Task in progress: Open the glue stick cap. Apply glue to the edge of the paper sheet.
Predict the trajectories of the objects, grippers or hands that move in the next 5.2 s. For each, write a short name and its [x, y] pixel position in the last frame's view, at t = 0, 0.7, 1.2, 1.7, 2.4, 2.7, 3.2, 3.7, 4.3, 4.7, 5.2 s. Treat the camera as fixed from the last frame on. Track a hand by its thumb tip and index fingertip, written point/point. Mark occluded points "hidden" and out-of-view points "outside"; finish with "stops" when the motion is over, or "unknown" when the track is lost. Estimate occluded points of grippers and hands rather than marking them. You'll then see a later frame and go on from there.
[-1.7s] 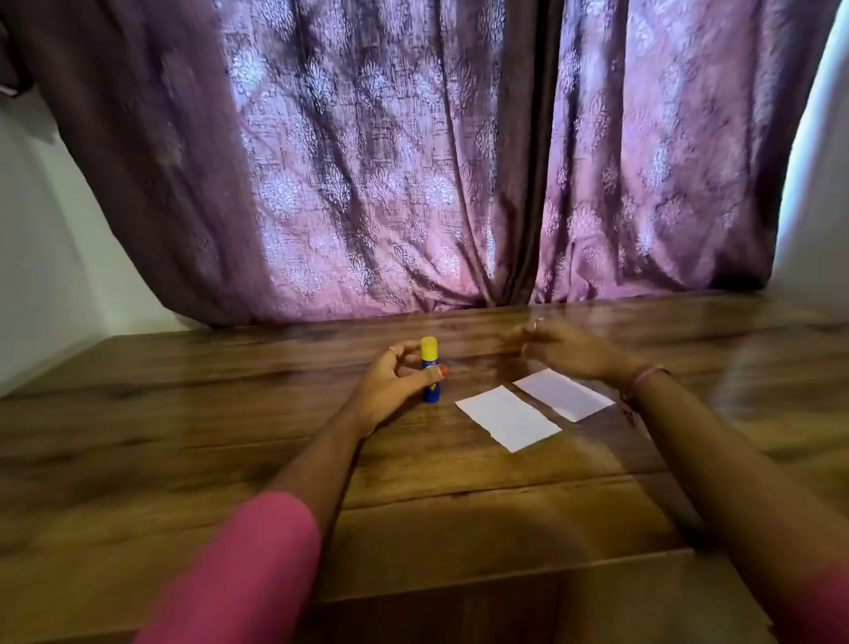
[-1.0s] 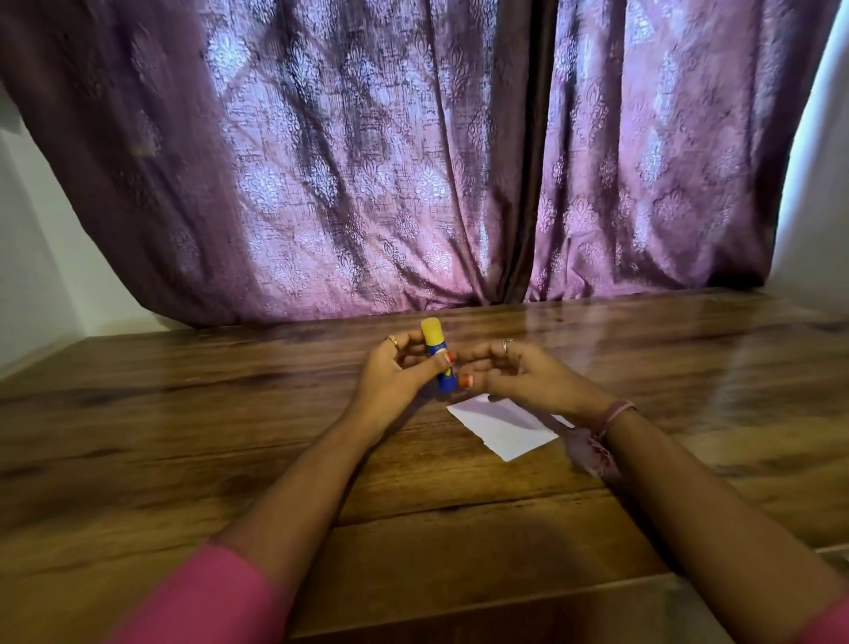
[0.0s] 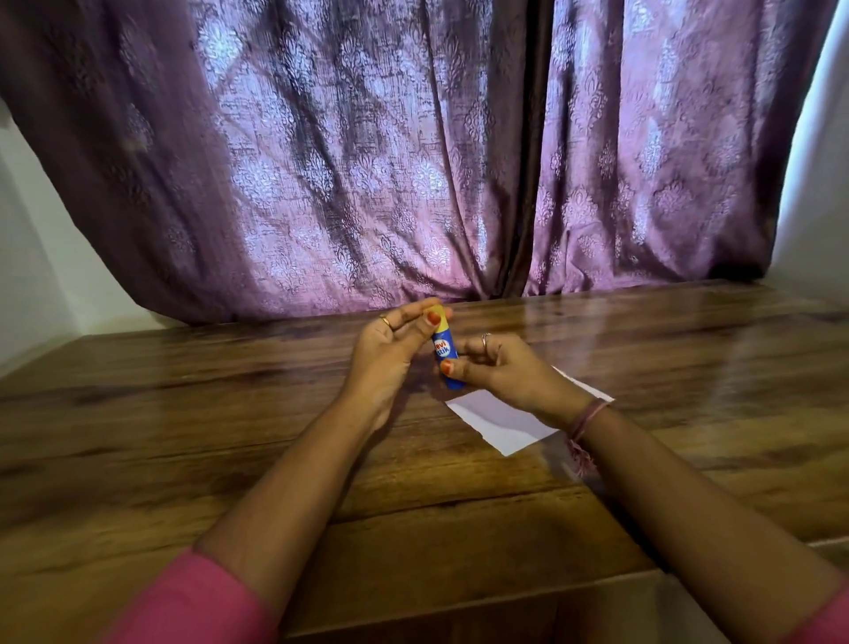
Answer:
blue glue stick: [446, 352] [458, 347] [456, 350] [442, 340] [448, 338] [440, 332] [437, 332] [448, 331] [443, 333] [446, 333] [436, 327]
yellow glue stick cap: [436, 317] [396, 362] [398, 385] stops
left hand: [436, 318]/[440, 304] [402, 373]/[397, 358] [410, 392]/[395, 354] [444, 346]/[451, 337] [449, 340]/[454, 326] [450, 335]/[442, 324] [446, 335]/[443, 330] [453, 335]/[445, 324] [443, 330]/[452, 326] [453, 336]/[445, 326] [438, 331]/[446, 324]
right hand: [447, 370]/[434, 363] [452, 372]/[449, 353] [452, 374]/[444, 356] [449, 375]/[432, 352] [444, 379]/[440, 373] [438, 368]/[436, 366] [443, 366]/[441, 375] [446, 372]/[440, 368] [454, 354]/[439, 374] [449, 369]/[452, 366] [448, 361]/[439, 365]

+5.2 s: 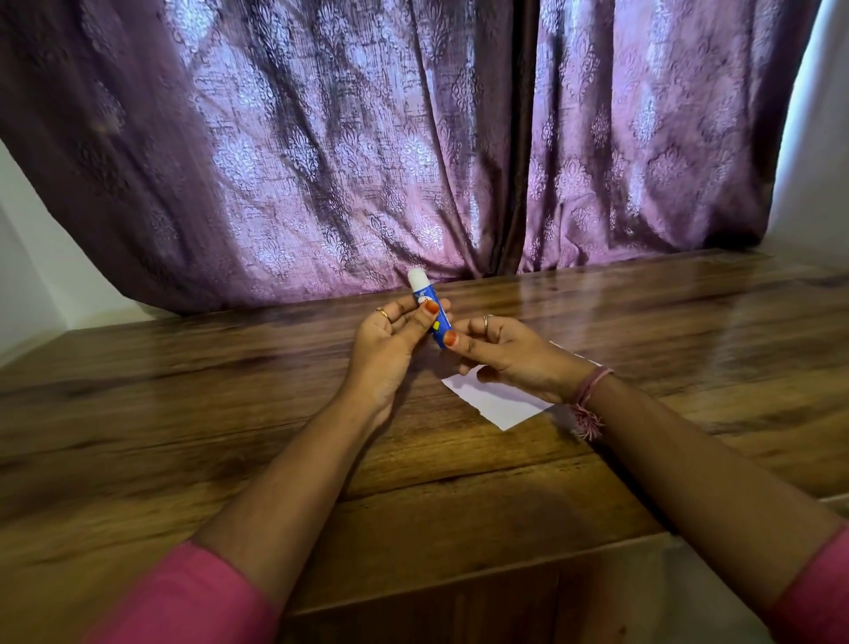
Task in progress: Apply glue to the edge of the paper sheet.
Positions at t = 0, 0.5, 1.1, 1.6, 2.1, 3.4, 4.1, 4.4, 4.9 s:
blue glue stick: [431, 307] [438, 311] [444, 309] [509, 264] [529, 291] [533, 347] [523, 364] stops
small white paper sheet: [497, 398] [497, 398] [497, 398] [497, 398] [503, 403] [513, 446] stops
left hand: [433, 311]/[441, 303] [438, 316]/[444, 307] [445, 315]/[448, 301] [459, 371]/[464, 373] [476, 405]/[481, 391] [503, 422]/[494, 400] [506, 432]/[499, 408] stops
right hand: [445, 341]/[436, 346] [449, 345]/[440, 346] [455, 331]/[444, 318] [518, 273]/[504, 277] [538, 291]/[518, 292] [518, 362]/[507, 353] [506, 376]/[508, 383] stops

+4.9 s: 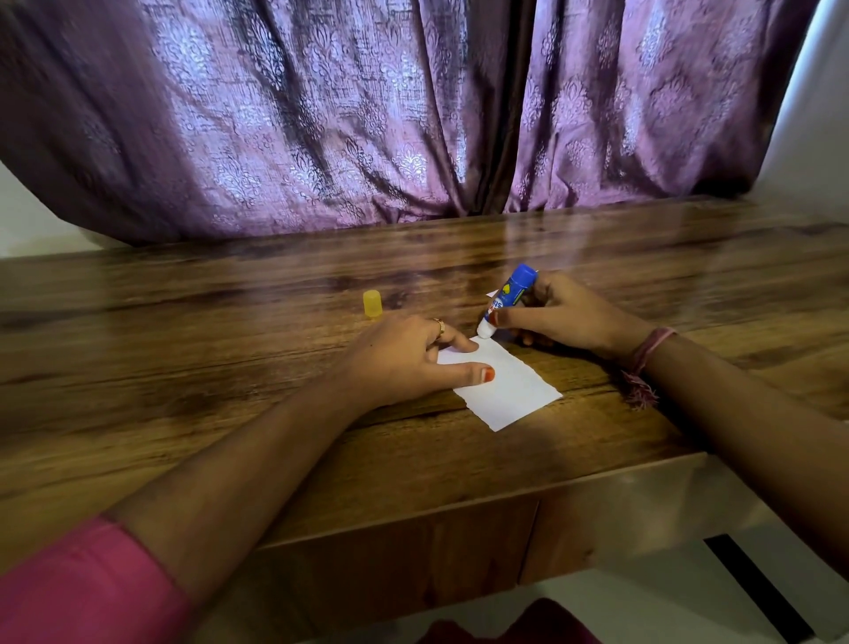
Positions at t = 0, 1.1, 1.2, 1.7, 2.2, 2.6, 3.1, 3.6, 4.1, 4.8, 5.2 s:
blue glue stick: [507, 300] [514, 308] [515, 309] [520, 313] [525, 318] [531, 323] [538, 330] [546, 338] [548, 343] [567, 295] [606, 327]
left hand: [490, 368]/[480, 347] [491, 367]/[480, 345] [491, 366]/[480, 344] [491, 367]/[481, 346] [490, 367]/[480, 344] [491, 369]/[480, 345] [490, 368]/[479, 344] [490, 367]/[479, 345] [491, 368]/[478, 345] [487, 359]/[474, 339] [489, 356]/[465, 339]
right hand: [488, 314]/[488, 323] [497, 327]/[499, 329] [499, 326]/[501, 330] [505, 333]/[505, 334] [511, 339]/[507, 337] [516, 350]/[514, 342] [532, 356]/[524, 354] [542, 362]/[535, 359] [548, 366]/[536, 367] [550, 316]/[548, 323] [581, 336]/[573, 349]

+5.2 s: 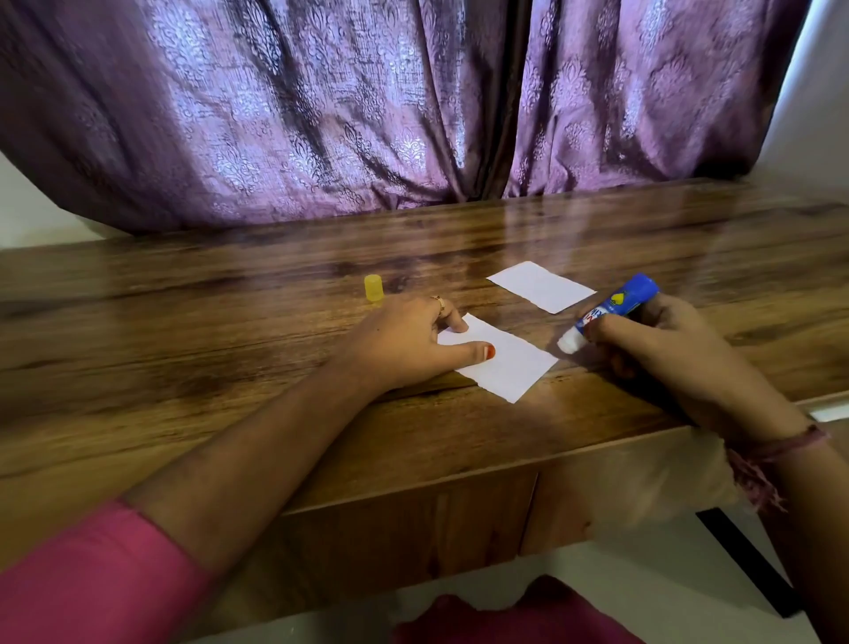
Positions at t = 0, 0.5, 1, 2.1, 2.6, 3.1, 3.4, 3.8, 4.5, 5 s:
blue glue stick: [606, 313] [592, 317] [583, 320] [566, 333] [563, 338] [560, 341] [556, 343] [551, 353] [548, 354] [613, 295]
left hand: [492, 343]/[468, 327] [502, 352]/[468, 330] [501, 353]/[469, 331] [504, 355]/[468, 333] [503, 355]/[467, 332] [500, 355]/[466, 333] [503, 356]/[466, 334] [501, 355]/[467, 333] [502, 355]/[467, 331] [458, 303]/[464, 305]
right hand: [582, 322]/[574, 335] [566, 328]/[558, 334] [555, 338]/[551, 335] [541, 351]/[543, 355] [534, 353]/[539, 364] [533, 356]/[543, 372] [533, 359]/[539, 371] [526, 373]/[538, 378] [527, 372]/[533, 376] [589, 305]/[592, 318]

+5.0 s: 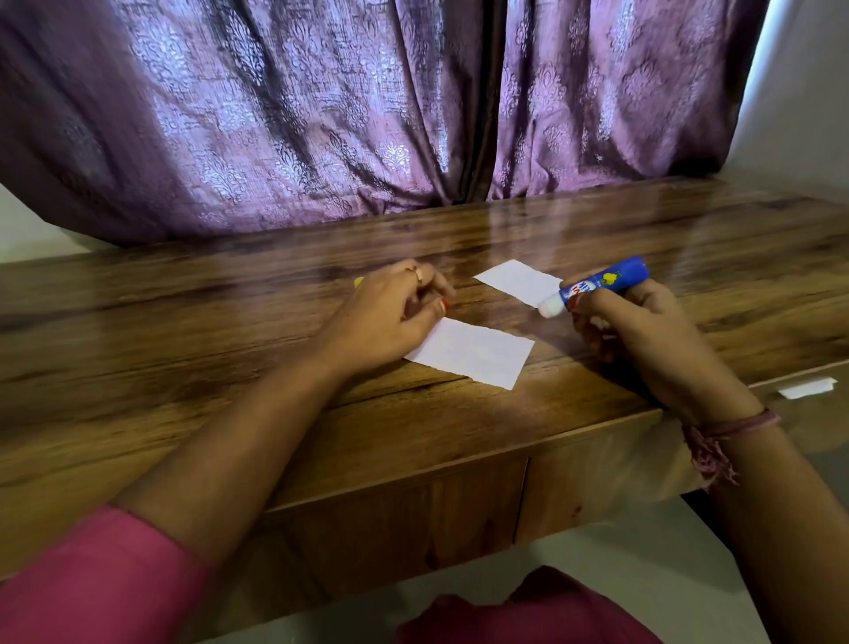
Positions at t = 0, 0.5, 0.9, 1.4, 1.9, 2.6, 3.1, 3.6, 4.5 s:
blue glue stick: [593, 287] [596, 286] [591, 294] [584, 296] [579, 313] [566, 305] [561, 309] [558, 313] [551, 319]
left hand: [446, 301]/[452, 302] [467, 334]/[465, 356] [487, 314]/[474, 372] [465, 351]/[499, 331] [476, 363]/[496, 340] stops
right hand: [572, 297]/[575, 309] [576, 284]/[568, 295] [570, 288]/[560, 304] [566, 299]/[556, 299] [565, 313]/[558, 322] [548, 311]/[547, 307] [550, 318]/[549, 326] [550, 317]/[550, 329] [542, 322]/[536, 324]

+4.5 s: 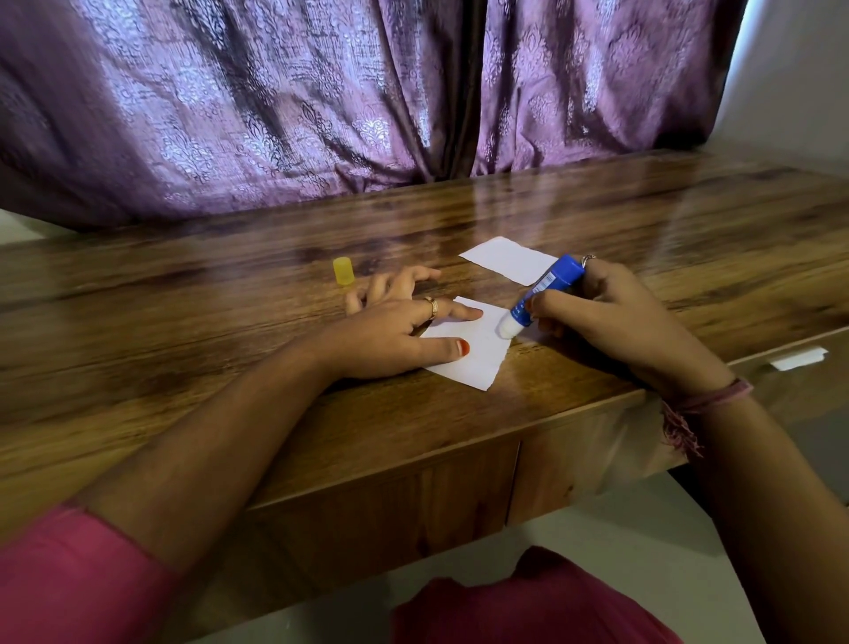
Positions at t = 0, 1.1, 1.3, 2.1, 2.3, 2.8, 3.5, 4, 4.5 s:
blue glue stick: [541, 296] [533, 311] [530, 315] [525, 326] [522, 330] [521, 334] [526, 325] [580, 254] [578, 259]
left hand: [467, 347]/[484, 314] [468, 347]/[484, 314] [468, 346]/[484, 315] [467, 347]/[483, 315] [467, 346]/[482, 313] [472, 348]/[481, 315] [467, 347]/[481, 314] [471, 297]/[457, 293] [474, 300]/[466, 335]
right hand: [532, 299]/[526, 302] [520, 319]/[517, 319] [521, 321]/[517, 323] [513, 332]/[515, 330] [508, 335]/[514, 332] [508, 341]/[506, 339] [517, 334]/[506, 330] [568, 263]/[571, 286] [565, 266]/[559, 278]

